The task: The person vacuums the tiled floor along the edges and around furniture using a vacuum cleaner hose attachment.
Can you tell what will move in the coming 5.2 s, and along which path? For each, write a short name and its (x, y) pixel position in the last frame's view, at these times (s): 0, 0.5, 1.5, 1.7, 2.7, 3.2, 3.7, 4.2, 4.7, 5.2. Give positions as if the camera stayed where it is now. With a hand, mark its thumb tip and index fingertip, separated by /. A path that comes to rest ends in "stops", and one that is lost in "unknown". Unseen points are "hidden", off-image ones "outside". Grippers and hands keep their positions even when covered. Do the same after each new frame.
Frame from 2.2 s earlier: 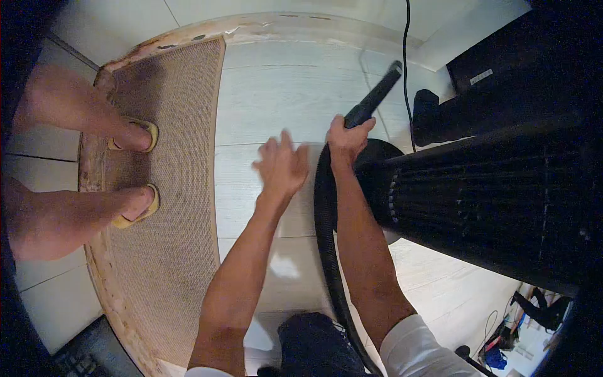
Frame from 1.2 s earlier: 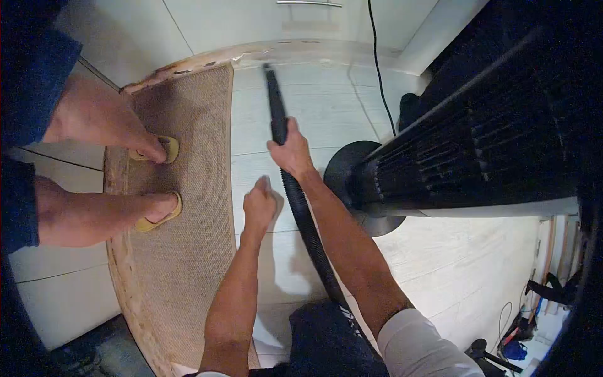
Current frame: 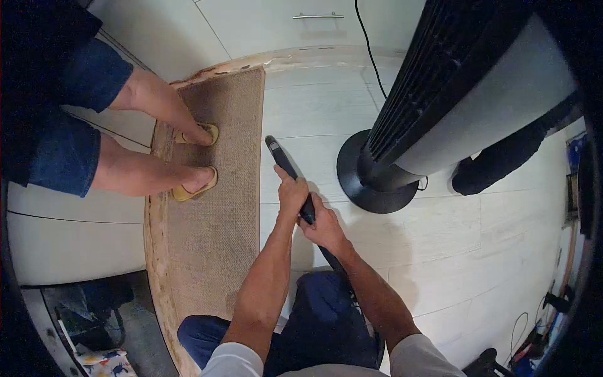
black vacuum hose with nozzle: (303, 203) (358, 270) (441, 282) (399, 314) (340, 107) (367, 89) (325, 137) (399, 289) (432, 272) (445, 241)
left hand: (299, 178)/(273, 167) (362, 262)/(333, 245) (353, 282)/(349, 274) (355, 280)/(351, 273) (313, 230)/(285, 205) (313, 230)/(286, 208) (314, 232)/(285, 206) (294, 247)/(277, 225) (271, 273)/(262, 266) (268, 275)/(263, 271)
right hand: (300, 220)/(310, 196) (358, 303)/(370, 281) (434, 294)/(445, 279) (393, 326)/(406, 304) (326, 118)/(348, 112) (356, 89)/(374, 93) (318, 151)/(335, 134) (396, 311)/(408, 288) (421, 280)/(440, 270) (439, 250)/(449, 238)

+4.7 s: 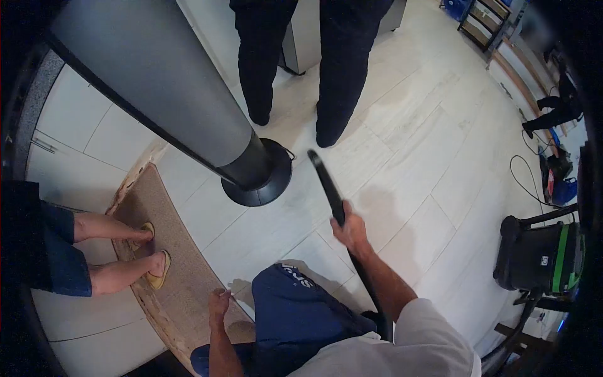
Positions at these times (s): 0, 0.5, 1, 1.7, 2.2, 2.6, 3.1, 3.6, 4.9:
black vacuum hose with nozzle: (337, 207) (322, 178) (343, 187) (281, 258) (223, 223) (193, 234) (218, 225) (221, 262) (224, 358)
left hand: (229, 292)/(224, 291) (235, 296)/(232, 296) (228, 297)/(226, 297) (249, 293)/(243, 290) (239, 284)/(236, 281) (232, 275)/(214, 272) (231, 279)/(216, 276) (220, 268)/(222, 273) (225, 354)/(215, 364)
right hand: (332, 220)/(346, 200) (321, 189)/(326, 173) (339, 198)/(345, 182) (290, 270)/(283, 246) (227, 234)/(221, 213) (198, 241)/(194, 226) (225, 234)/(217, 220) (229, 271)/(217, 251) (298, 239)/(298, 217)

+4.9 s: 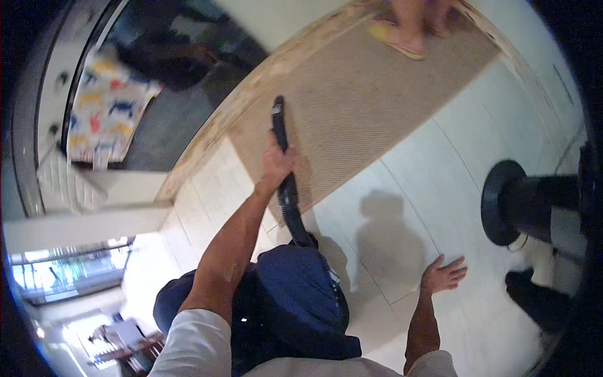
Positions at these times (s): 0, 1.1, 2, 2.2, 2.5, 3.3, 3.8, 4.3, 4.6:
black vacuum hose with nozzle: (282, 143) (202, 204) (232, 168) (234, 192) (270, 256) (259, 248) (223, 248) (214, 228) (196, 214)
left hand: (291, 148)/(268, 129) (206, 202)/(189, 202) (239, 170)/(219, 164) (241, 196)/(221, 188) (277, 261)/(259, 253) (242, 250)/(214, 242) (242, 252)/(215, 242) (240, 251)/(215, 243) (236, 250)/(226, 243)
right hand: (443, 253)/(465, 257) (335, 213)/(355, 199) (334, 214)/(354, 199) (334, 215)/(353, 200) (305, 224)/(319, 204) (261, 258)/(263, 239) (226, 253)/(222, 236) (215, 236)/(214, 216) (198, 226)/(197, 208)

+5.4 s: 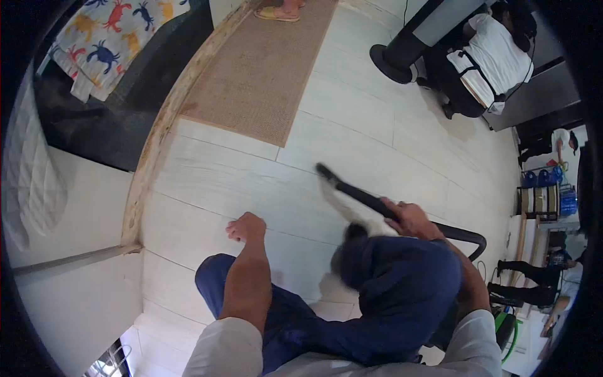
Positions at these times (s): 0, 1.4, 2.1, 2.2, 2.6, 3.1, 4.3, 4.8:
black vacuum hose with nozzle: (382, 207) (214, 157) (197, 234) (199, 254) (194, 273) (219, 282) (167, 307) (183, 337)
left hand: (256, 221)/(246, 223) (257, 223)/(234, 225) (237, 260)/(213, 266) (230, 284)/(211, 296) (244, 301)/(223, 306) (246, 298)/(224, 306) (249, 323)/(237, 331) (249, 321)/(237, 331)
right hand: (386, 222)/(382, 198) (218, 166)/(213, 147) (203, 237)/(187, 221) (207, 259)/(191, 245) (202, 277)/(185, 266) (228, 283)/(206, 278) (171, 312)/(159, 303) (188, 341)/(177, 334)

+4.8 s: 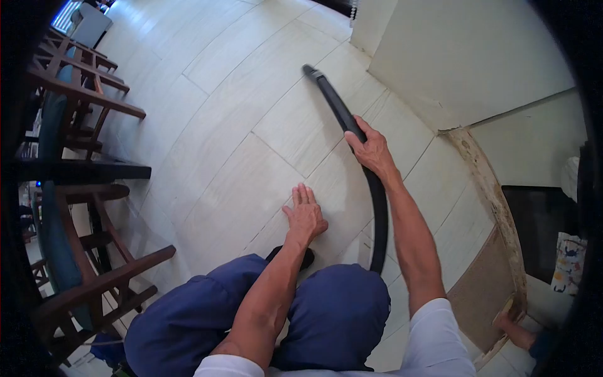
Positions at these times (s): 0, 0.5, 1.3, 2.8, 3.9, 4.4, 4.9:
black vacuum hose with nozzle: (351, 127) (304, 212) (347, 271) (457, 246) outside outside outside
left hand: (320, 219)/(305, 188) (319, 229)/(308, 202) (310, 224)/(308, 213) (452, 240)/(461, 251) outside outside outside
right hand: (348, 135)/(355, 120) (315, 226)/(308, 200) (358, 300)/(365, 281) (261, 327)/(260, 343) (269, 325)/(266, 343) stops

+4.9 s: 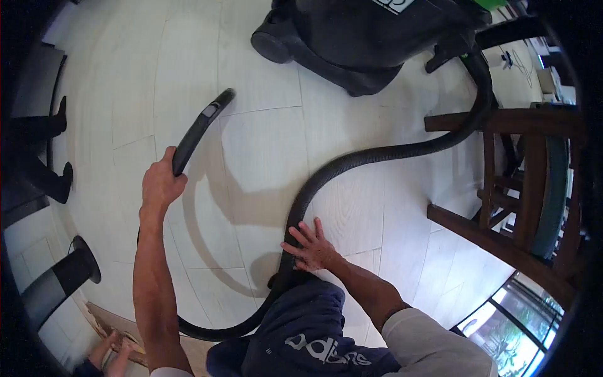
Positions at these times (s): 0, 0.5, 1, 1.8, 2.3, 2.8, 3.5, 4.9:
black vacuum hose with nozzle: (181, 158) (351, 142) (355, 213) (400, 228) (410, 257) (429, 268) (416, 286) (381, 292)
left hand: (182, 179)/(181, 152) (334, 155)/(344, 132) (335, 224)/(356, 202) (390, 231)/(403, 219) (403, 256)/(416, 246) (425, 268)/(432, 258) (412, 285)/(421, 274) (370, 299)/(384, 286)
right hand: (295, 263)/(282, 245) (299, 263)/(287, 250) (297, 261)/(278, 243) (307, 271)/(291, 253) (377, 277)/(392, 273) (385, 302)/(399, 302) stops

